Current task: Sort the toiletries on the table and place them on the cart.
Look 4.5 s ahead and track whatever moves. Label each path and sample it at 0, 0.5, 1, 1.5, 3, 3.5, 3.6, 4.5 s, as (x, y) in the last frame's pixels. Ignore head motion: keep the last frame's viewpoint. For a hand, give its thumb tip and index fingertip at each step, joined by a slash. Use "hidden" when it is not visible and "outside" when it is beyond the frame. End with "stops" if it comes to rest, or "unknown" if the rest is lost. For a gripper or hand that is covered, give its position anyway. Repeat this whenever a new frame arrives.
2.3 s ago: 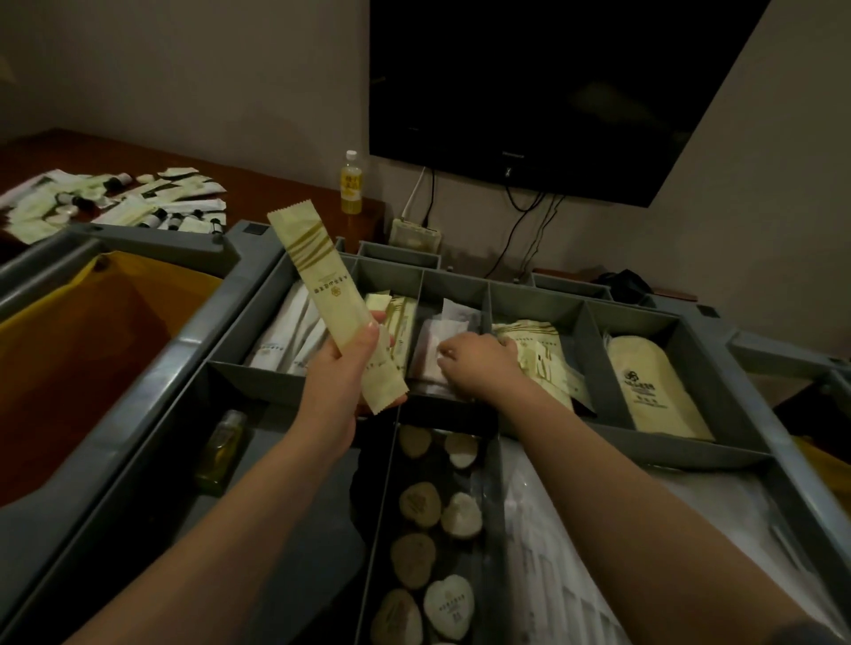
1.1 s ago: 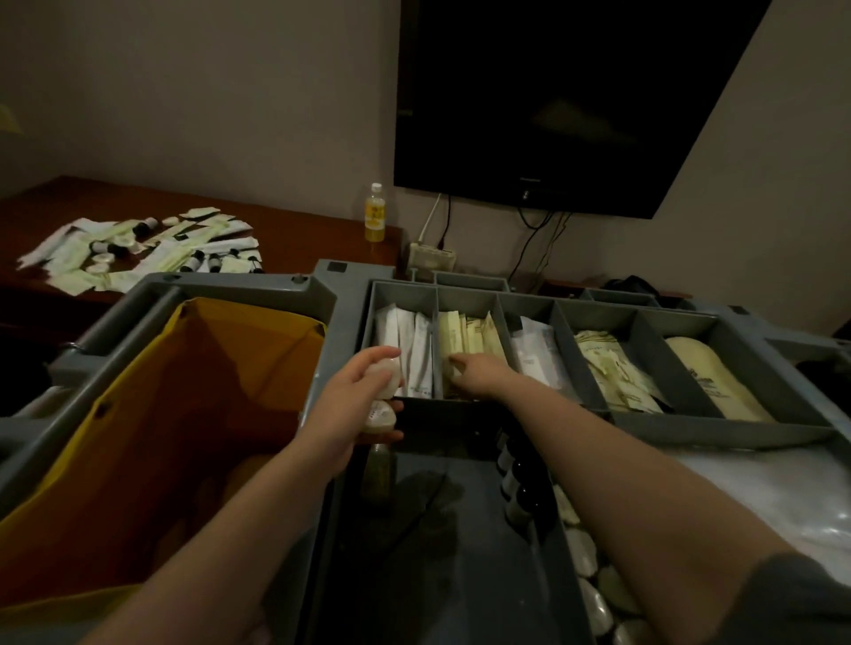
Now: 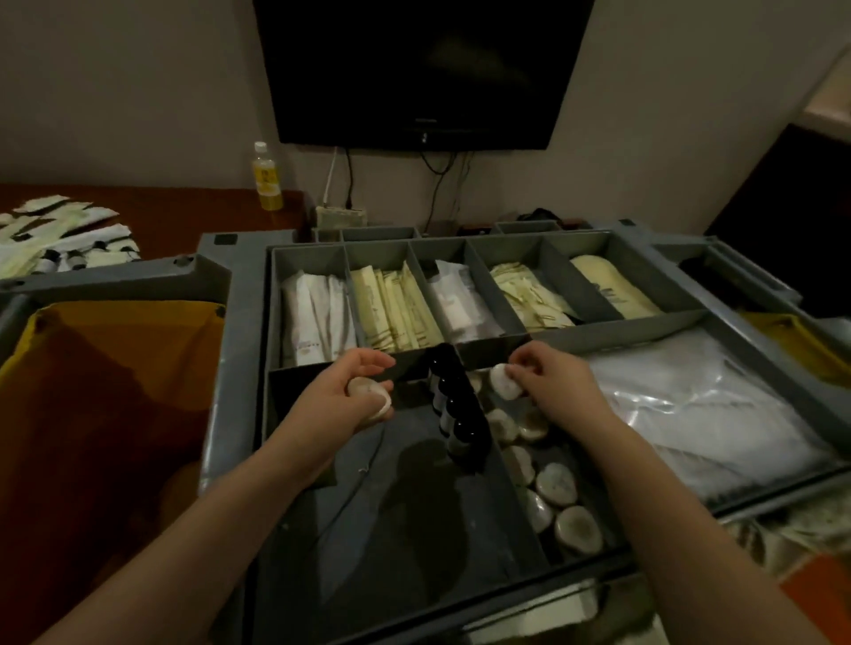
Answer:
small white soap: (505, 382) (491, 403) (510, 410) (538, 420) (538, 420) hidden hidden hidden
small white soap: (370, 396) (420, 413) (537, 432) (500, 382) (500, 408) hidden hidden hidden
left hand: (382, 396)/(395, 361) (432, 407)/(437, 366) (571, 437)/(522, 348) (456, 442)/(428, 406) (391, 426)/(410, 413) (520, 604)/(548, 589) outside outside
right hand: (506, 364)/(506, 359) (497, 394)/(486, 380) (526, 436)/(525, 447) (492, 369)/(486, 366) (527, 384)/(502, 377) (604, 469)/(569, 460) (667, 562)/(634, 563) outside

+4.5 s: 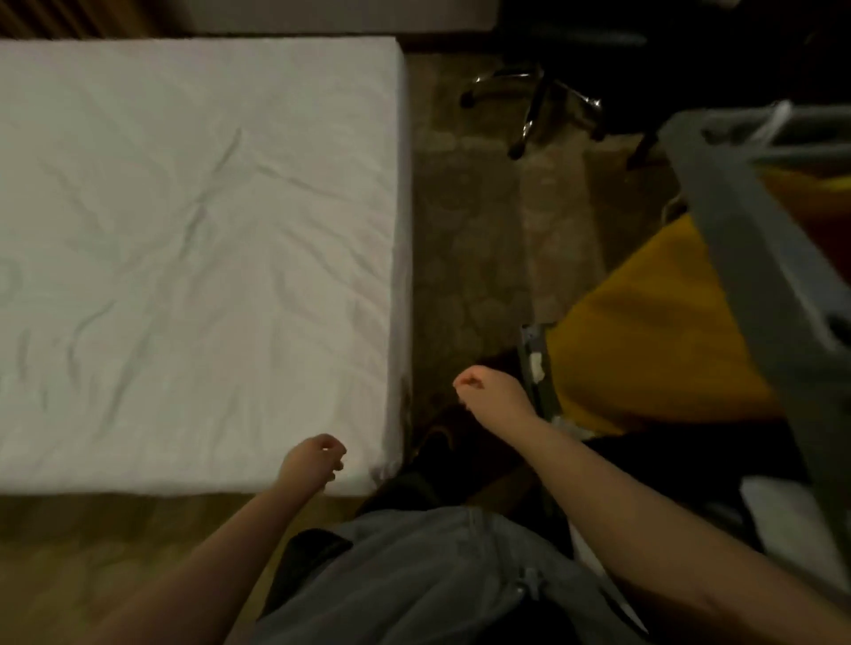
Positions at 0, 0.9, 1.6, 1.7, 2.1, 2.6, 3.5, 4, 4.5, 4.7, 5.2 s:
left hand: (340, 447)/(344, 454) (477, 13)/(481, 17) (780, 17)/(776, 25) (810, 14)/(806, 21) outside outside outside outside outside outside outside
right hand: (459, 380)/(451, 384) outside (749, 99)/(737, 104) (804, 79)/(800, 76) outside outside outside outside outside outside outside

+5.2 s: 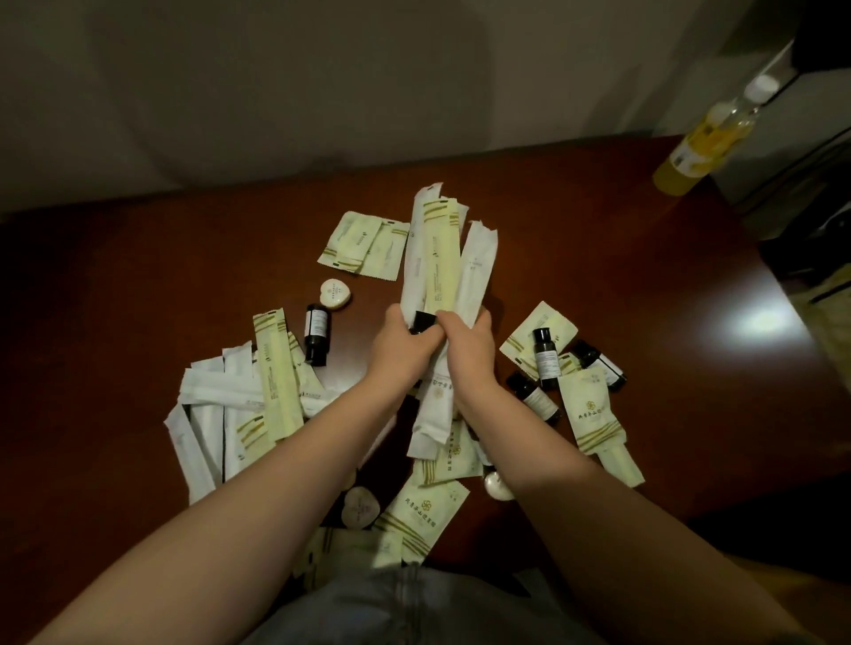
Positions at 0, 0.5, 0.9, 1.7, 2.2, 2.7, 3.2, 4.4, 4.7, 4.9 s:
bundle of long white and yellow packets: (441, 299) (424, 185) (408, 149) (338, 394) (310, 395) (285, 368) (261, 364) outside hidden hidden
small black bottle with white label: (422, 324) (404, 260) (374, 270) (266, 514) (265, 437) (228, 378) (178, 372) outside hidden hidden
long white packet: hidden hidden hidden hidden hidden (324, 577) (340, 532) hidden hidden hidden
left hand: (441, 319)/(422, 311) (434, 239)/(401, 215) (415, 262)/(375, 206) (330, 599)/(273, 483) (316, 495)/(299, 419) (266, 429)/(277, 367) (215, 450)/(269, 359) unknown
right hand: (439, 313)/(455, 302) (422, 225)/(432, 204) (387, 239)/(383, 236) (267, 536)/(303, 433) (376, 456)/(299, 409) (351, 418)/(351, 379) (302, 455)/(301, 433) unknown

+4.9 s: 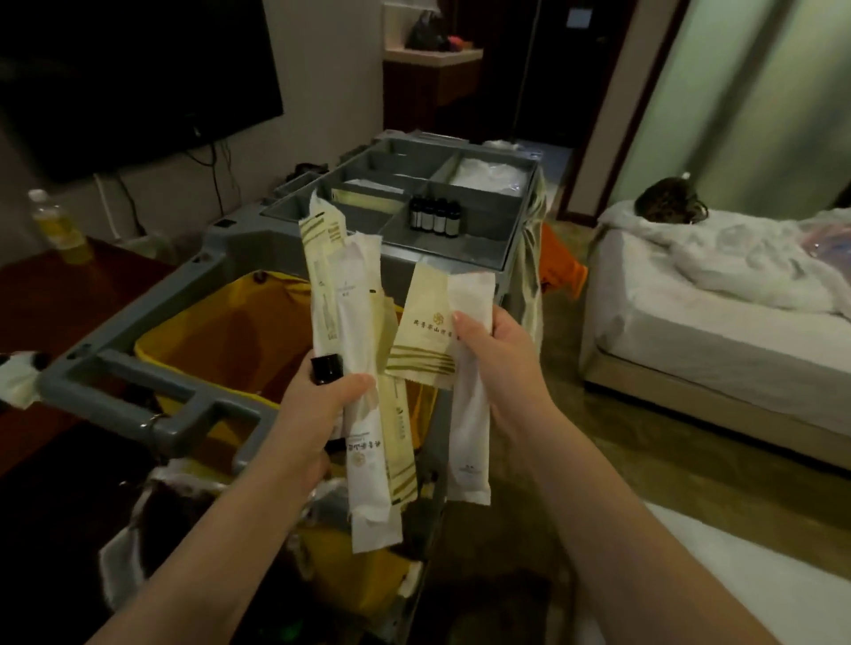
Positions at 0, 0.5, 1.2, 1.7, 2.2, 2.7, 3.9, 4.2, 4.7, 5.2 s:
bundle of long white and yellow packets: (362, 372) (380, 271) (412, 188) (412, 174) (414, 186) (382, 211) (369, 206) (380, 188) (390, 196) (383, 198)
small black bottle with white label: (327, 370) (355, 269) (395, 183) (404, 172) (411, 184) (372, 210) (355, 206) (376, 201) (371, 197) (364, 195)
wide yellow sachet: (425, 327) (414, 226) (439, 135) (395, 152) (400, 154) (405, 157) (405, 157) hidden hidden hidden
long white packet: (469, 388) (454, 259) (466, 171) (417, 165) (400, 161) (347, 191) hidden hidden hidden hidden
left hand: (371, 376)/(354, 339) (389, 264)/(359, 246) (415, 180)/(396, 174) (414, 169)/(400, 165) (412, 185)/(405, 173) (379, 202)/(360, 198) (369, 195)/(346, 193) (391, 185)/(360, 189) (386, 188)/(369, 185) (380, 187)/(361, 186)
right hand: (455, 310)/(454, 301) (433, 206)/(429, 207) (444, 132)/(447, 135) (399, 135)/(398, 147) (379, 118)/(371, 134) (323, 138)/(316, 159) (375, 168)/(363, 172) (385, 176)/(387, 186) (391, 179)/(384, 184) (393, 190)/(381, 190)

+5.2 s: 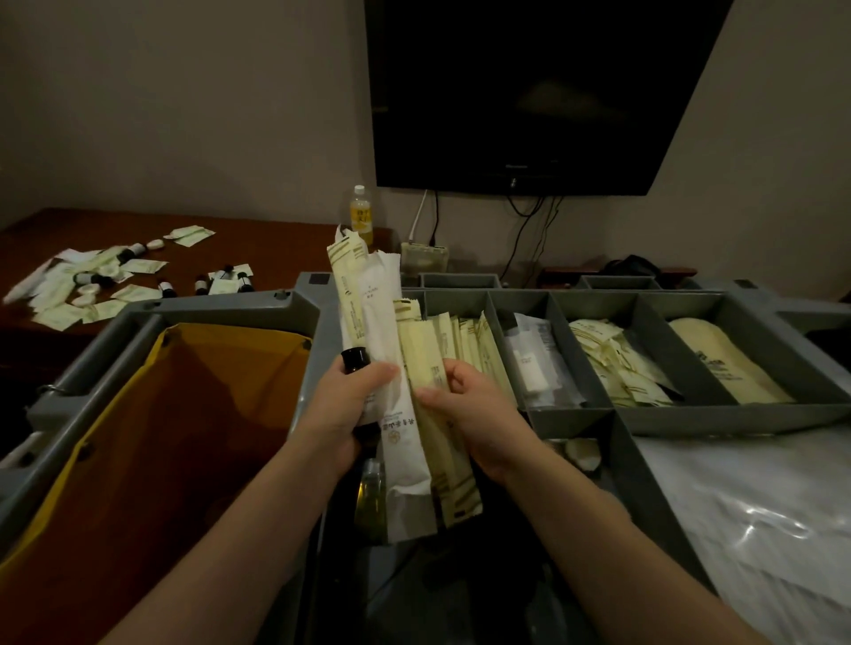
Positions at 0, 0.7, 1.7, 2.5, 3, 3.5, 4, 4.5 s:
bundle of long white and yellow packets: (392, 386) (370, 383) (366, 377) (341, 347) (316, 347) (335, 346) (351, 327) (320, 317)
small black bottle with white label: (355, 362) (343, 371) (338, 370) (322, 362) (298, 360) (312, 360) (323, 366) (297, 361)
few long yellow packets: (439, 415) (473, 354) (455, 356) (446, 351) (436, 346) stops
long white packet: hidden (382, 389) (377, 382) (419, 363) (403, 352) hidden hidden hidden
pair of long white packets: hidden hidden hidden hidden hidden (341, 398) (344, 395) (355, 373)
long yellow packet: hidden hidden hidden (326, 296) (296, 295) (315, 294) (342, 290) (314, 289)
left hand: (397, 368)/(389, 346) (384, 378)/(379, 358) (379, 379)/(371, 357) (360, 360)/(338, 331) (339, 354)/(312, 332) (351, 357)/(328, 333) (361, 357)/(336, 324) (340, 352)/(327, 329)
right hand: (413, 389)/(413, 372) (472, 335)/(486, 332) (454, 358)/(464, 344) (410, 319)/(405, 321) (386, 364)/(404, 357) (344, 314)/(351, 323) (356, 355)/(363, 349) (375, 338)/(363, 341)

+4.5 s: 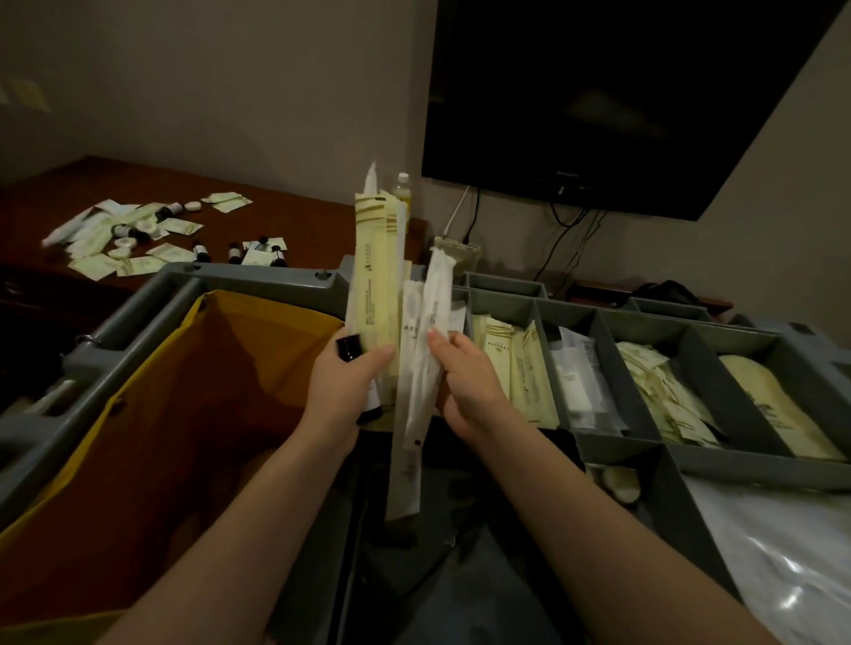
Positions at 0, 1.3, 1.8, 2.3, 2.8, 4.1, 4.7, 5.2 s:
bundle of long white and yellow packets: (378, 306) (364, 303) (369, 300) (398, 282) (407, 310) (403, 302) (404, 291) (403, 294)
small black bottle with white label: (350, 348) (343, 349) (346, 349) (368, 354) (376, 360) (348, 355) stops
pair of long white packets: (420, 372) (432, 341) (433, 339) (439, 360) stops
long yellow packet: (376, 277) (364, 277) (369, 273) (411, 289) (495, 340) hidden (496, 364) hidden
long yellow packet: hidden hidden hidden hidden hidden (432, 353) (509, 377) (509, 377)
long white packet: hidden hidden hidden hidden (420, 315) (473, 312) (530, 341) (482, 342)
left hand: (394, 345)/(383, 320) (382, 345)/(366, 320) (388, 345)/(370, 320) (402, 351)/(384, 315) (413, 358)/(402, 330) (388, 349)/(380, 345) stops
right hand: (428, 335)/(413, 336) (422, 372)/(426, 363) (433, 372)/(431, 353) (414, 286)/(422, 283) (491, 327)/(511, 313) (444, 308)/(450, 309) (532, 324)/(533, 322) (461, 341)/(482, 328)

